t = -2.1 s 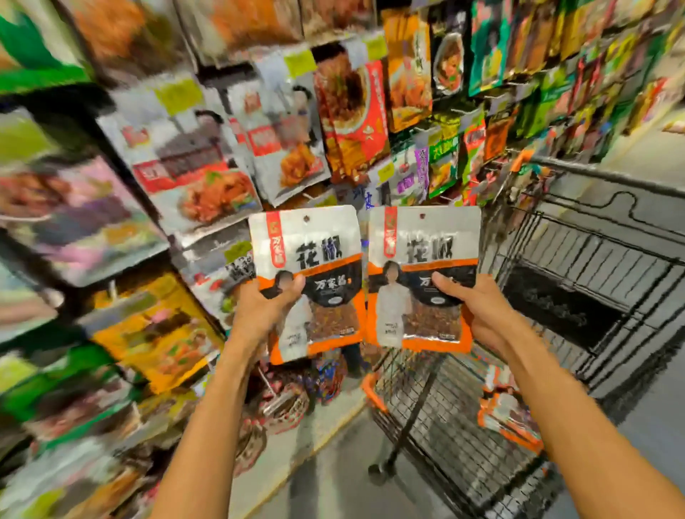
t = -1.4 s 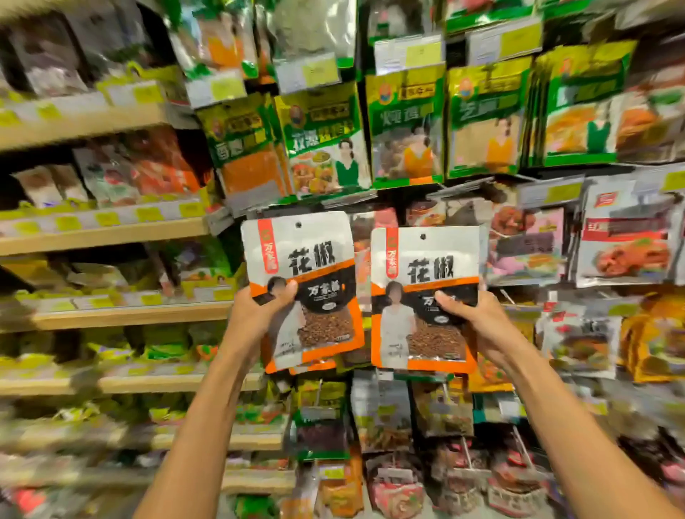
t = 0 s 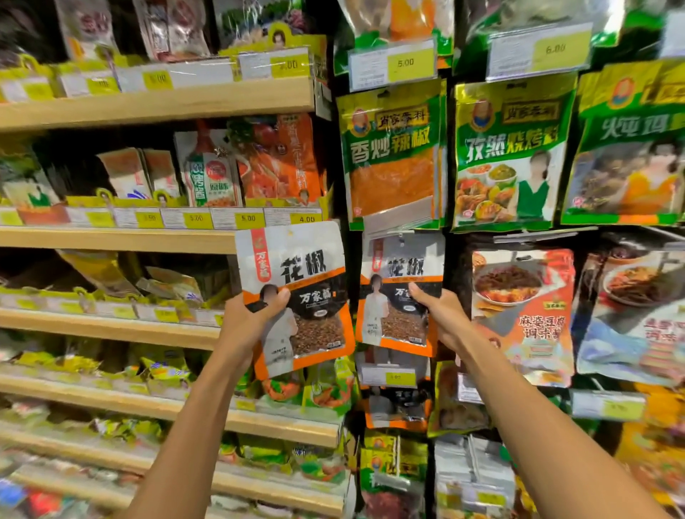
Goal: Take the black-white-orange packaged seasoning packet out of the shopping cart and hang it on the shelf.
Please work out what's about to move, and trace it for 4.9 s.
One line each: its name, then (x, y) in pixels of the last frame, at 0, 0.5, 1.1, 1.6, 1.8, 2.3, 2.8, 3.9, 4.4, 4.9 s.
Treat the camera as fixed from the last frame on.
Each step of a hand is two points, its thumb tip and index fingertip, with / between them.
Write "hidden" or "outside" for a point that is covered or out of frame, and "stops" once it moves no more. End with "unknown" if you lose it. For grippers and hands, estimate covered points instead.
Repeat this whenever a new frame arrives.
black-white-orange peppercorn packet: (400, 291) (412, 283) hidden hidden hidden hidden hidden hidden hidden hidden
black-white-orange peppercorn packet: (295, 297) (321, 322) (372, 312) (382, 295) (387, 297) (387, 293) (389, 281) hidden hidden hidden
left hand: (289, 290)/(281, 275) (335, 316)/(333, 313) (297, 236)/(293, 222) (303, 241)/(302, 222) (303, 241)/(299, 222) (301, 244)/(298, 226) (301, 245)/(298, 227) outside outside outside
right hand: (406, 285)/(404, 287) (391, 287)/(386, 288) (400, 288)/(405, 281) (407, 271)/(409, 269) (413, 271)/(414, 270) (408, 267)/(411, 270) (413, 264)/(440, 273) outside unknown

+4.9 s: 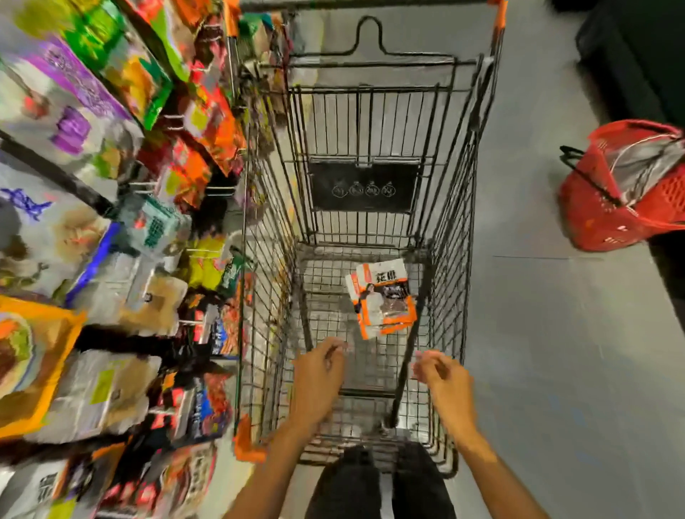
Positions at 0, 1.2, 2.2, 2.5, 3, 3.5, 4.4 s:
black-white-orange peppercorn packet: (386, 293) (386, 293) (370, 255) (316, 280) hidden hidden hidden
black-white-orange peppercorn packet: (364, 305) (351, 305) (283, 276) (123, 393) hidden hidden hidden
left hand: (343, 347)/(350, 348) (337, 303)/(340, 305) (279, 270)/(273, 286) (108, 389)/(106, 395) unknown
right hand: (419, 359)/(412, 357) (392, 303)/(408, 303) (378, 261)/(387, 267) (330, 293)/(338, 271) unknown

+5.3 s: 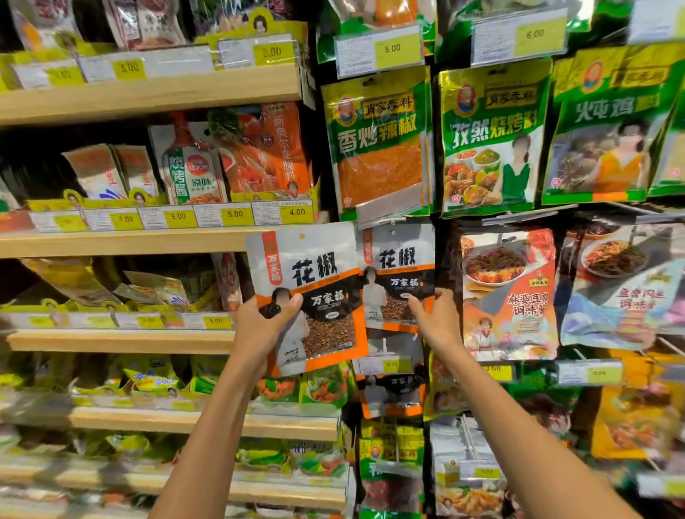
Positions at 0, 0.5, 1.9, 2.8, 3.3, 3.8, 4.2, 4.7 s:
black-white-orange peppercorn packet: (398, 276) (392, 231) hidden hidden hidden hidden hidden hidden
black-white-orange peppercorn packet: (308, 297) (388, 310) (394, 279) (390, 279) (391, 280) (392, 284) (376, 282) (376, 282)
left hand: (301, 293)/(294, 290) (370, 293)/(366, 294) (305, 239)/(298, 219) (377, 244)/(365, 249) (380, 247)/(359, 247) (380, 254)/(351, 246) (432, 285)/(425, 267) (496, 313)/(457, 294)
right hand: (412, 296)/(429, 293) (414, 283)/(407, 298) (416, 257)/(416, 273) (405, 247)/(413, 263) (407, 247)/(419, 256) (409, 250)/(425, 248) (487, 275)/(498, 261) (507, 315)/(530, 293)

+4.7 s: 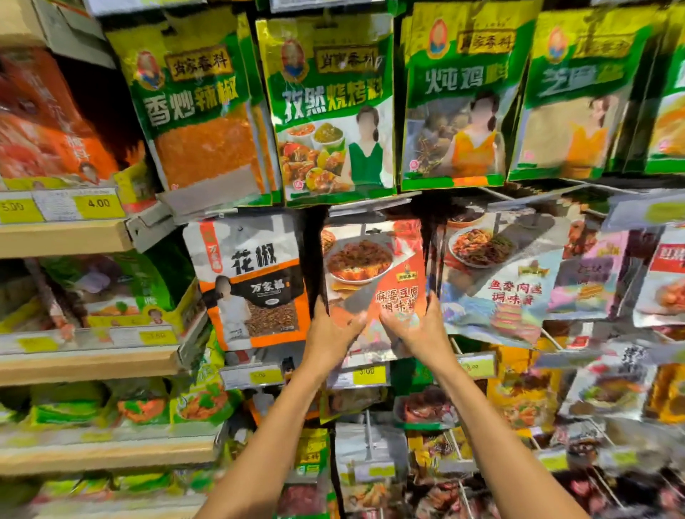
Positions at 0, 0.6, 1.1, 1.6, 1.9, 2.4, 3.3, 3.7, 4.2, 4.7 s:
green-yellow curry powder packet: hidden hidden hidden hidden hidden hidden outside outside (672, 101) (681, 97)
left hand: (367, 312)/(336, 291) (363, 312)/(333, 281) (364, 303)/(343, 284) (367, 304)/(329, 282) (366, 306)/(334, 289) (367, 310)/(331, 290) (631, 121)/(630, 139) outside/(638, 86) (651, 112)/(599, 103) (663, 114)/(607, 97)
right hand: (379, 313)/(408, 287) (369, 314)/(395, 279) (371, 309)/(399, 276) (371, 311)/(403, 279) (370, 305)/(406, 266) (372, 312)/(403, 278) outside outside outside/(676, 89) outside

